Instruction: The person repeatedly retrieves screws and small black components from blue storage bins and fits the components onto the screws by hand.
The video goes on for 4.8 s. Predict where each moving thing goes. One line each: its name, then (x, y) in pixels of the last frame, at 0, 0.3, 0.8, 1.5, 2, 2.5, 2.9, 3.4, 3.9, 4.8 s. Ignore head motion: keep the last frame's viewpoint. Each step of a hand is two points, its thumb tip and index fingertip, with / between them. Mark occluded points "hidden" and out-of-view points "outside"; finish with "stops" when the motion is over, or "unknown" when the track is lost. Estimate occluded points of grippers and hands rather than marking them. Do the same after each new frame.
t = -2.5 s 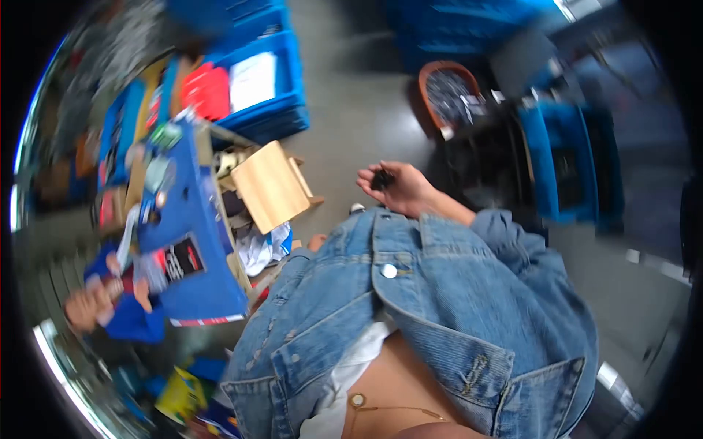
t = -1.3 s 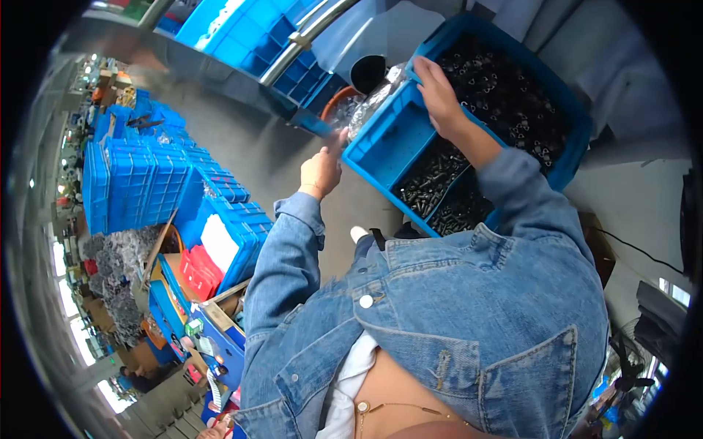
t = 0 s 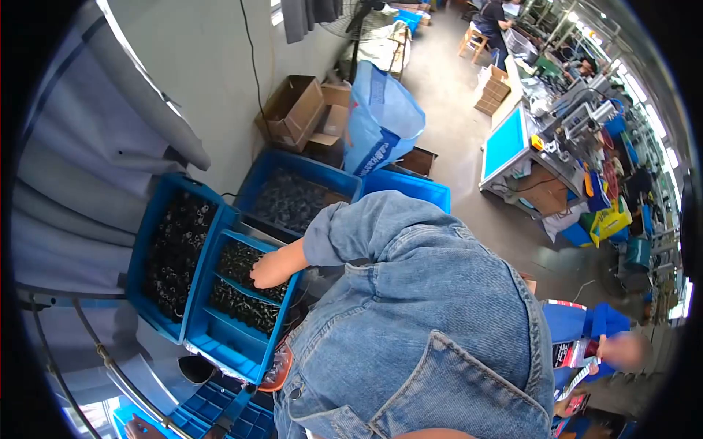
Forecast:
handful of screws and black clips: hidden hidden (250, 275) (198, 257) (171, 246) (233, 270) (249, 272) (253, 273) hidden hidden
left hand: (137, 411)/(140, 419) (200, 402)/(201, 406) (242, 353)/(239, 350) (233, 342)/(230, 339) (203, 360)/(203, 352) (235, 335)/(231, 331) (203, 332)/(208, 333) (248, 308)/(245, 314) (255, 290)/(250, 288) (275, 397)/(257, 396)
right hand: (267, 283)/(266, 279) (257, 285)/(253, 281) (231, 263)/(234, 271) (179, 248)/(173, 248) (162, 242)/(171, 246) (221, 266)/(228, 275) (236, 264)/(240, 273) (242, 263)/(245, 272) (238, 278)/(239, 289) (152, 380)/(155, 376)

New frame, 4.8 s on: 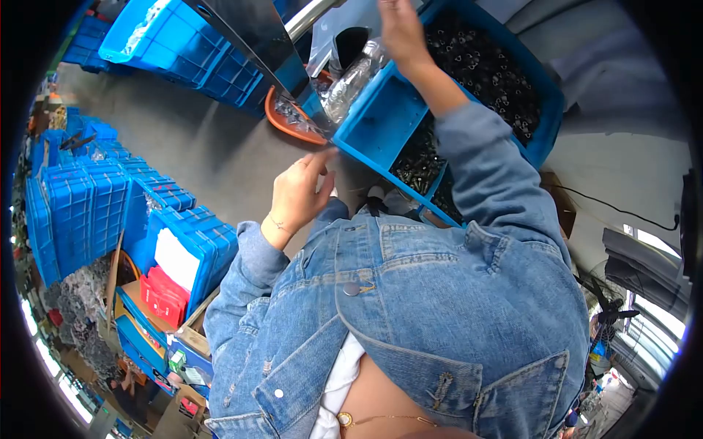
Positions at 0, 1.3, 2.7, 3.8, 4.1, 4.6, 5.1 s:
handful of screws and black clips: hidden hidden hidden (484, 167) (478, 171) (466, 150) hidden
left hand: (330, 177)/(336, 154) (417, 95)/(413, 96) (417, 84)/(414, 87) (438, 107)/(436, 106) (489, 158)/(487, 148) (433, 168)/(441, 161) (321, 153)/(330, 114)
right hand: outside (459, 187)/(457, 180) (476, 93)/(487, 100) (495, 157)/(481, 152) (490, 160)/(477, 152) (474, 133)/(458, 130) outside/(386, 3)

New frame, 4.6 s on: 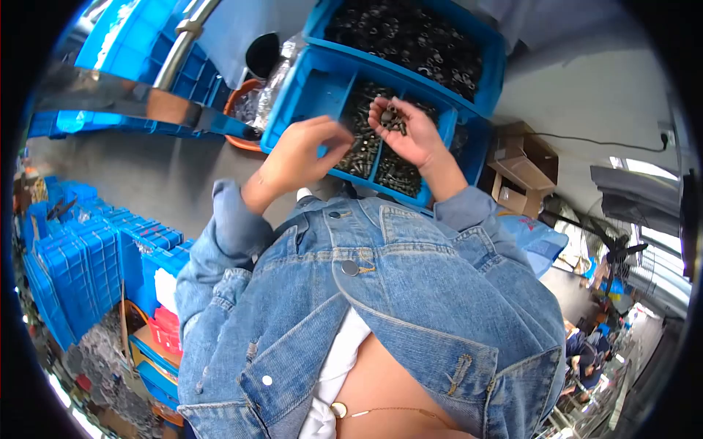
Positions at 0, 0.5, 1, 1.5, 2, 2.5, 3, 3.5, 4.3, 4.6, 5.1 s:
handful of screws and black clips: hidden hidden hidden hidden (409, 147) (418, 150) (423, 152) (416, 148) (378, 153) (381, 146) hidden
left hand: (344, 149)/(351, 139) (254, 165)/(249, 127) (299, 124)/(303, 118) (309, 119)/(307, 121) (318, 84)/(323, 88) (309, 112)/(308, 113) (337, 99)/(330, 101) (421, 153)/(419, 141) (390, 156)/(385, 146) (382, 152)/(375, 140) (360, 111)/(359, 111)
right hand: (397, 100)/(379, 102) outside/(263, 7) (406, 160)/(396, 135) (404, 167)/(395, 155) (409, 151)/(404, 147) (426, 148)/(414, 146) (431, 131)/(412, 135) (429, 130)/(408, 127) (396, 142)/(386, 146) (397, 141)/(391, 144) (423, 127)/(437, 153)

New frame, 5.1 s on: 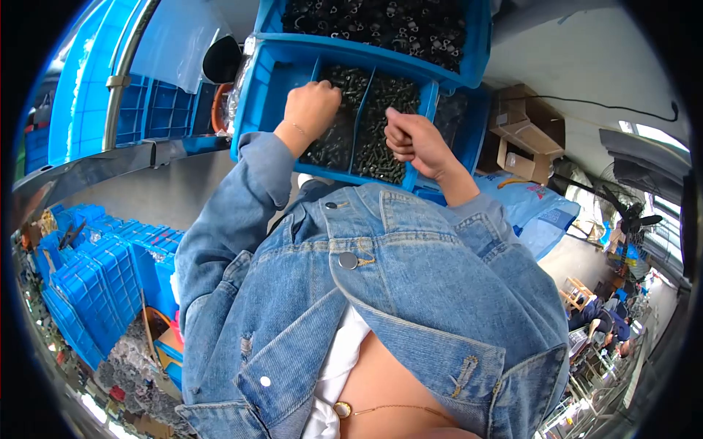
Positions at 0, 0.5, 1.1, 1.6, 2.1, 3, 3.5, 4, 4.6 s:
left hand: (327, 100)/(326, 100) (332, 119)/(330, 117) (298, 287)/(292, 283) (300, 388)/(293, 385) (301, 408)/(295, 407) (303, 410)/(300, 407) stops
right hand: (392, 111)/(411, 138) (398, 43)/(407, 34) (267, 208)/(274, 232) (277, 355)/(286, 357) (286, 389)/(296, 390) (298, 407)/(301, 409) (290, 394)/(296, 395) (286, 391)/(296, 394) (289, 386)/(294, 390)

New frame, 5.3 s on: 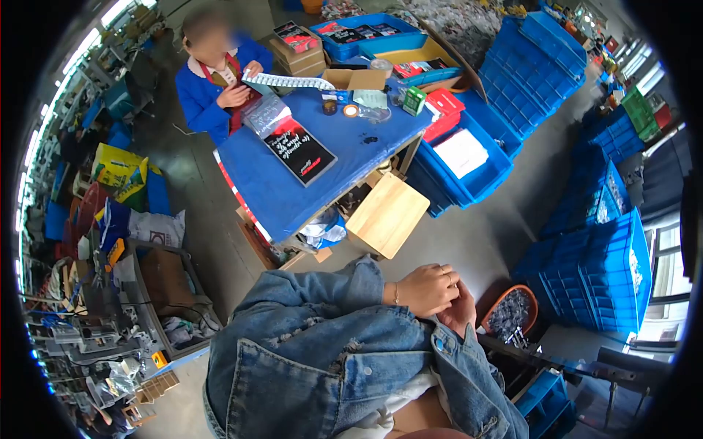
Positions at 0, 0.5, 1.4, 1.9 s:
left hand: (448, 305)/(447, 297) (453, 318)/(452, 308) (524, 389)/(538, 393) (551, 366)/(564, 372)
right hand: (459, 278)/(444, 276) (457, 277)/(452, 279) (559, 421)/(559, 417) (580, 415)/(579, 412)

